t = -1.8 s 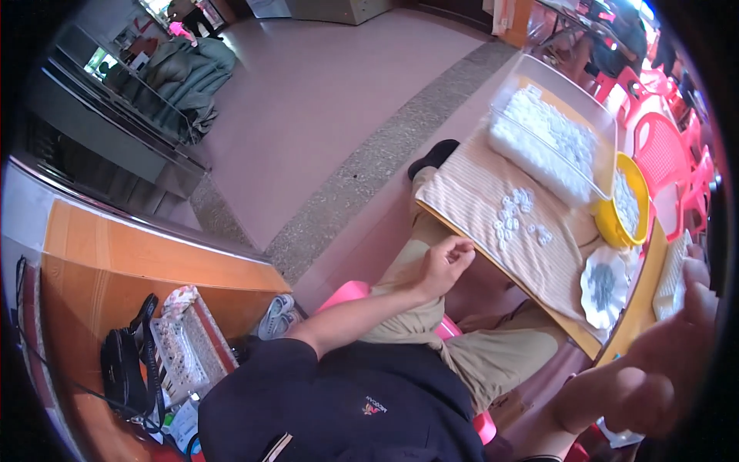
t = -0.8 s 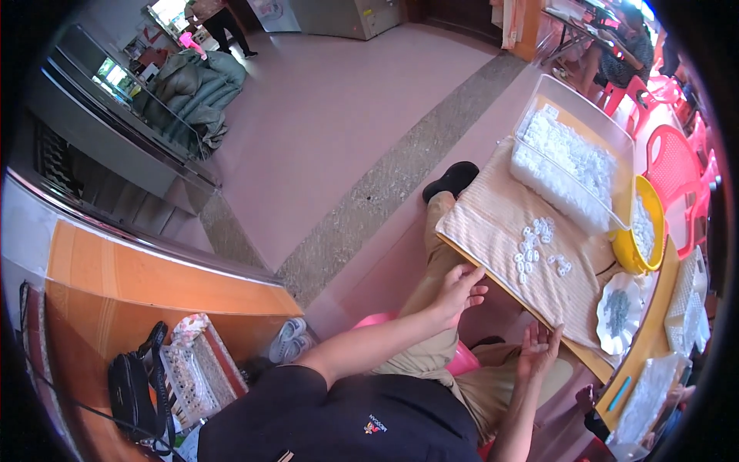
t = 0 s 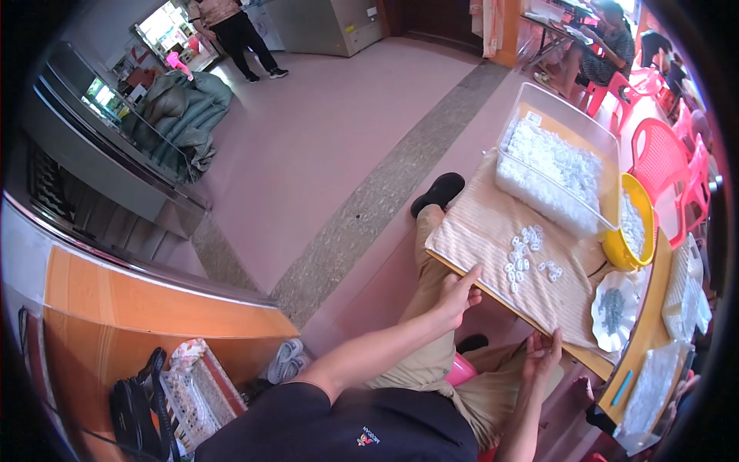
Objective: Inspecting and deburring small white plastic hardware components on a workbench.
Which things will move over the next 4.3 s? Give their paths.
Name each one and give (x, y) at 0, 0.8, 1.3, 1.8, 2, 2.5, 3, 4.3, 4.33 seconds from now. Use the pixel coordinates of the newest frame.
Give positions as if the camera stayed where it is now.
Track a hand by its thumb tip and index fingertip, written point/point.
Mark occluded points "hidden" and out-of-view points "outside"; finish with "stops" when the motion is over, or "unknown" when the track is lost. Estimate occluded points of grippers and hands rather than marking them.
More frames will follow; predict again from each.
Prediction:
left hand: (478, 268)/(476, 275) (474, 269)/(470, 274) (468, 270)/(462, 280) (467, 266)/(460, 274) (467, 276)/(461, 282) (499, 295)/(491, 278) (517, 278)/(514, 262) (534, 284)/(534, 283) (534, 287)/(535, 285)
right hand: (561, 329)/(552, 327) (564, 331)/(560, 329) (556, 336)/(550, 334) (556, 337)/(546, 335) (548, 350)/(537, 354) (551, 299)/(557, 294) (544, 250)/(544, 237) (537, 299)/(541, 290) (538, 300)/(542, 291)

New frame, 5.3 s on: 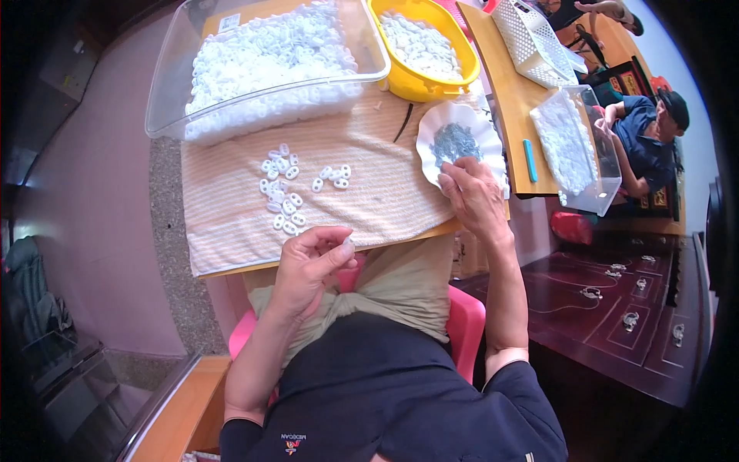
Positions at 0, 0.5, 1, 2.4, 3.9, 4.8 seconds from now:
tiny metal spring: hidden hidden (383, 199) (349, 242) (346, 235) (345, 235)
left hand: (347, 248)/(347, 233) (340, 241)/(339, 227) (339, 240)/(336, 227) (339, 243)/(338, 238) (333, 238)/(334, 227) (333, 240)/(333, 229)
right hand: (447, 179)/(450, 169) (446, 182)/(447, 171) (400, 197)/(399, 187) (351, 247)/(353, 242) (352, 232)/(347, 227) (349, 234)/(347, 232)

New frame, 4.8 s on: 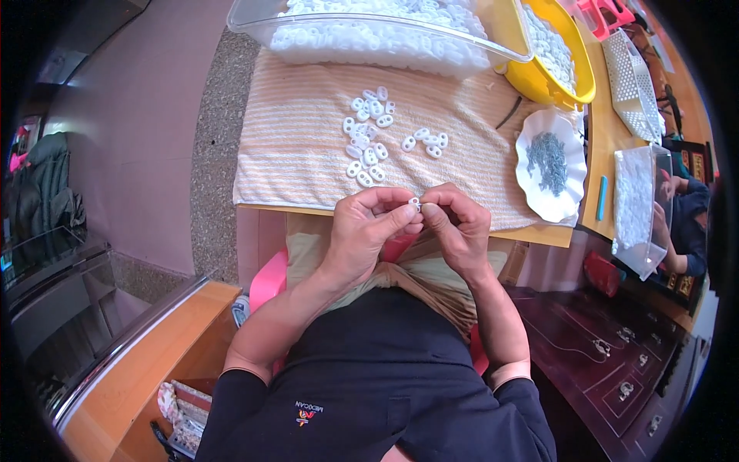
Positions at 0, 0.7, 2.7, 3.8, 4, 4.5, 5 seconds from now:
white oval two-hole plastic housing: (434, 151) (434, 151) (435, 176) (438, 185) (432, 187) (425, 192) (420, 188)
right hand: (425, 207)/(423, 205) (424, 209)/(420, 207) (437, 184)/(437, 165) (435, 192)/(431, 176) (434, 193)/(429, 177) (425, 201)/(421, 181) (423, 201)/(418, 193)

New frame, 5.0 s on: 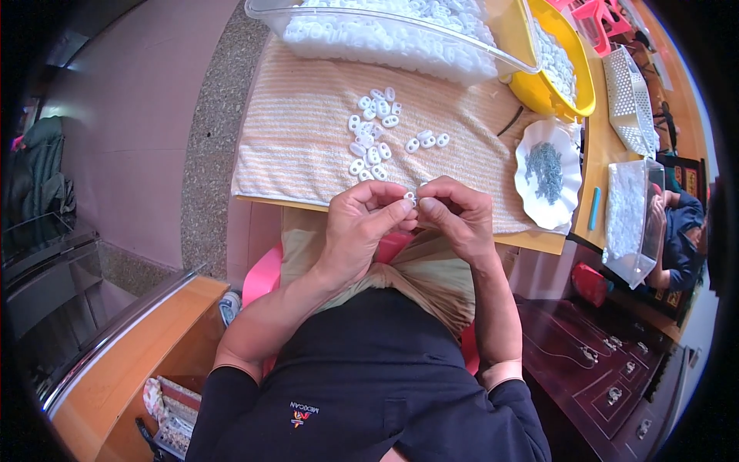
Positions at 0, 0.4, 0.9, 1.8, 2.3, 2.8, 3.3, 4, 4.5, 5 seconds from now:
white oval two-hole plastic housing: (423, 189) (424, 191) (426, 194) (432, 195) (430, 200) (429, 200) (429, 199) (428, 203) stops
right hand: (424, 203)/(420, 194) (422, 202)/(417, 202) (428, 203)/(420, 190) (425, 208)/(422, 180) (424, 212)/(422, 186) (421, 213)/(420, 187) (422, 212)/(421, 186) (420, 218)/(419, 189) stops

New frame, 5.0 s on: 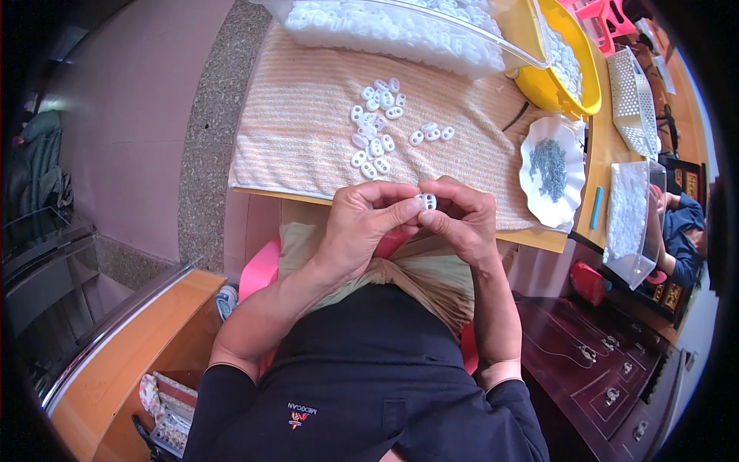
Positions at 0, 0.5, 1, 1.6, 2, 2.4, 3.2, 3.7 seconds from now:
white oval two-hole plastic housing: (428, 202) (430, 204) (431, 212) (432, 230) (423, 225) (495, 185) hidden hidden
left hand: (415, 201)/(417, 191) (413, 204)/(412, 199) (415, 210)/(412, 209) (418, 225)/(406, 225) (413, 222)/(410, 215) (413, 210)/(412, 214) (432, 239)/(431, 236) (431, 233)/(429, 227)
right hand: (422, 217)/(419, 187) (423, 220)/(420, 188) (423, 231)/(422, 198) (418, 252)/(420, 214) (411, 247)/(415, 213) (486, 195)/(493, 170) (590, 62)/(596, 52) (587, 185)/(592, 174)

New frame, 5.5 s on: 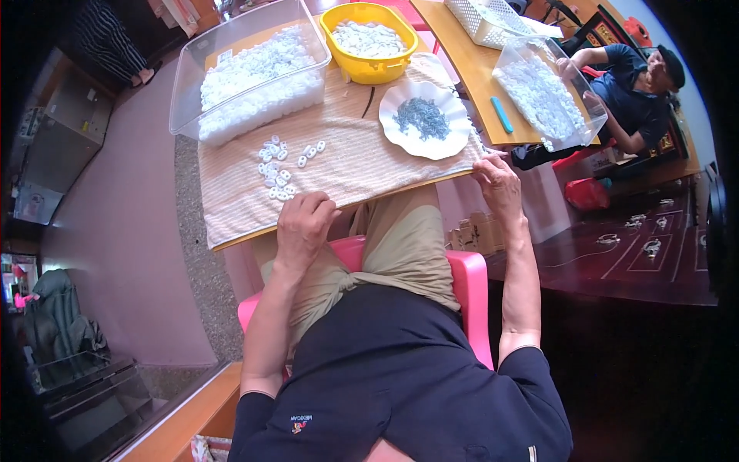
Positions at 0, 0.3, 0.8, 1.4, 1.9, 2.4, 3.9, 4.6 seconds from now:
striped beige towel: (326, 156) (324, 154) (324, 155) (315, 160) (320, 160) (319, 160) (321, 169) (317, 170)
left hand: (335, 213)/(330, 208) (333, 209)/(327, 207) (321, 203)/(310, 193) (238, 196)/(226, 190) (219, 197)/(205, 197) (218, 198)/(206, 199) (221, 202)/(209, 192) (223, 204)/(211, 195)
right hand: (478, 172)/(480, 167) (481, 170)/(481, 167) (483, 151)/(485, 153) (433, 159)/(436, 153) (386, 196)/(373, 173) (387, 177)/(376, 160) (285, 95)/(287, 79) (284, 85)/(283, 68)

